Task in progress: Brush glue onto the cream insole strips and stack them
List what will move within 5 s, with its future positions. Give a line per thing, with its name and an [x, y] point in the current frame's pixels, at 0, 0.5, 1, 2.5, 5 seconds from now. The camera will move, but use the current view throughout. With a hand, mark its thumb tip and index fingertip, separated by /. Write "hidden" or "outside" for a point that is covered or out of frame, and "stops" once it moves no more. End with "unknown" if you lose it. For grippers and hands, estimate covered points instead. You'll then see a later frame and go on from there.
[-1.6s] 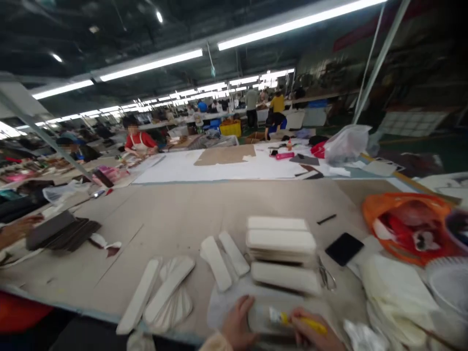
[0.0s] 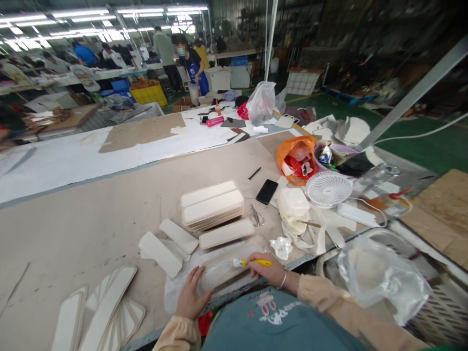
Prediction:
yellow glue brush: [255, 262] [276, 254] [265, 256] [269, 252] [283, 248]
cream insole strip: [227, 270] [227, 270] [227, 270] [227, 270] [250, 276]
right hand: [250, 263]/[248, 266] [268, 254]/[265, 257] [259, 256]/[258, 258] [261, 253]/[260, 256] [278, 250]/[279, 244]

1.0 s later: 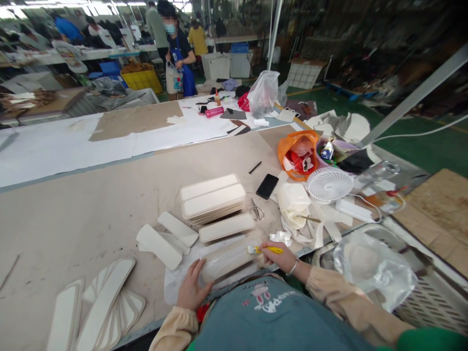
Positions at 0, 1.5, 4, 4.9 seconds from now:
yellow glue brush: [267, 251] [272, 246] [286, 243] [266, 239]
cream insole strip: [229, 259] [229, 259] [252, 269] [235, 258]
right hand: [261, 250]/[259, 252] [264, 248]/[262, 251] [282, 245]/[281, 239] [259, 246]/[265, 245]

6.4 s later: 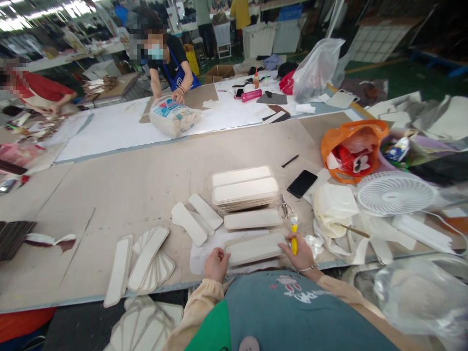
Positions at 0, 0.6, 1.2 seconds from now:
yellow glue brush: [294, 239] [294, 239] [305, 239]
left hand: [227, 254]/[225, 256] [228, 254]/[231, 256] [242, 256]/[242, 256]
right hand: [283, 244]/[289, 240] [284, 244]/[289, 240] [293, 247]/[300, 241]

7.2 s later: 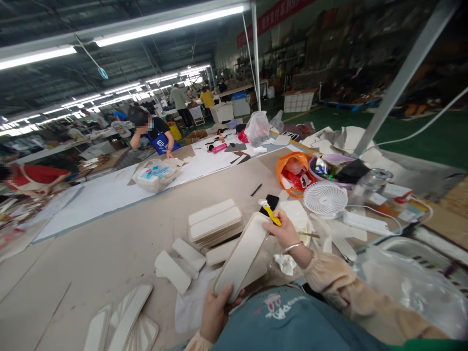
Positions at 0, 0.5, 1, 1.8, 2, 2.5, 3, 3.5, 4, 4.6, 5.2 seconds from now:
yellow glue brush: [271, 214] [269, 244] [277, 244] [267, 250] [269, 250] [269, 249] [243, 266] [261, 254] [273, 249] [273, 242] [259, 233]
cream insole strip: [243, 256] [241, 273] [242, 274] [241, 276] [242, 275] [242, 277] [241, 278] [241, 277] [243, 274] [239, 269] [231, 251]
left hand: [234, 282]/[231, 276] [224, 289]/[222, 287] [220, 288]/[217, 294] [220, 289]/[216, 294] [220, 289]/[217, 294] [219, 286]/[218, 294] [218, 286]/[219, 294] [219, 287]/[219, 293] [220, 283]/[219, 289] [207, 276]/[206, 286] [209, 258]/[207, 266]
right hand: [264, 223]/[275, 218] [265, 255]/[271, 253] [273, 251]/[277, 255] [262, 259]/[268, 257] [263, 259]/[268, 258] [264, 257]/[270, 258] [252, 286]/[250, 286] [265, 273]/[266, 273] [267, 257]/[275, 258] [268, 253]/[280, 252] [251, 239]/[259, 239]

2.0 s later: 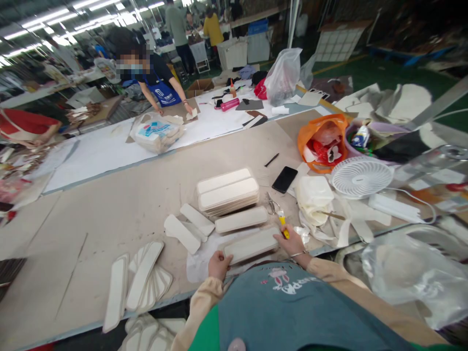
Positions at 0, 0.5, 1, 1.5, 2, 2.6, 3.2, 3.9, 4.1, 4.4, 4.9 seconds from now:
yellow glue brush: [284, 226] [284, 225] [255, 239] [275, 229] [290, 227] [299, 223] [275, 208] [273, 206] [277, 206] [291, 219] [345, 232]
cream insole strip: [252, 245] [252, 247] [251, 248] [251, 247] [255, 246] [255, 244] [242, 222] stops
left hand: [230, 255]/[227, 259] [228, 252]/[228, 260] [228, 252]/[228, 260] [229, 253]/[229, 259] [232, 253]/[230, 257] [221, 250]/[220, 257] [218, 227]/[217, 234] [217, 221]/[215, 226] [215, 225]/[213, 230] [218, 242]/[215, 239] [226, 267]/[222, 246]
right hand: [276, 234]/[282, 233] [279, 232]/[284, 234] [264, 258]/[261, 257] [278, 247]/[278, 247] [282, 234]/[291, 235] [291, 234]/[303, 233] [266, 214]/[274, 215] [265, 210]/[270, 210] [269, 211]/[275, 213] [284, 223]/[290, 227] [343, 231]/[337, 227]

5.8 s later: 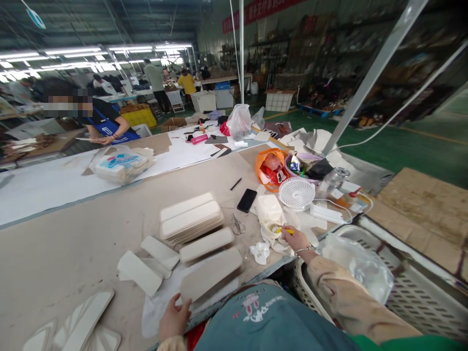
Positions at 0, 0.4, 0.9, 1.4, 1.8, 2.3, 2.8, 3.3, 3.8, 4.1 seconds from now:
yellow glue brush: [284, 230] [285, 229] [292, 230] [289, 230] [220, 260] [196, 276] [227, 256] [232, 256] [201, 277] [209, 276]
left hand: [188, 297]/[185, 296] [187, 296]/[181, 294] [189, 302]/[186, 277] [189, 306]/[184, 272] [189, 305]/[180, 271] stops
right hand: [282, 230]/[281, 230] [282, 228]/[281, 229] [294, 224]/[293, 229] [288, 228]/[286, 228] [223, 257]/[222, 259] [196, 274]/[197, 275] [226, 254]/[227, 257] [230, 255]/[231, 257] [200, 278]/[199, 279] [209, 275]/[208, 277]

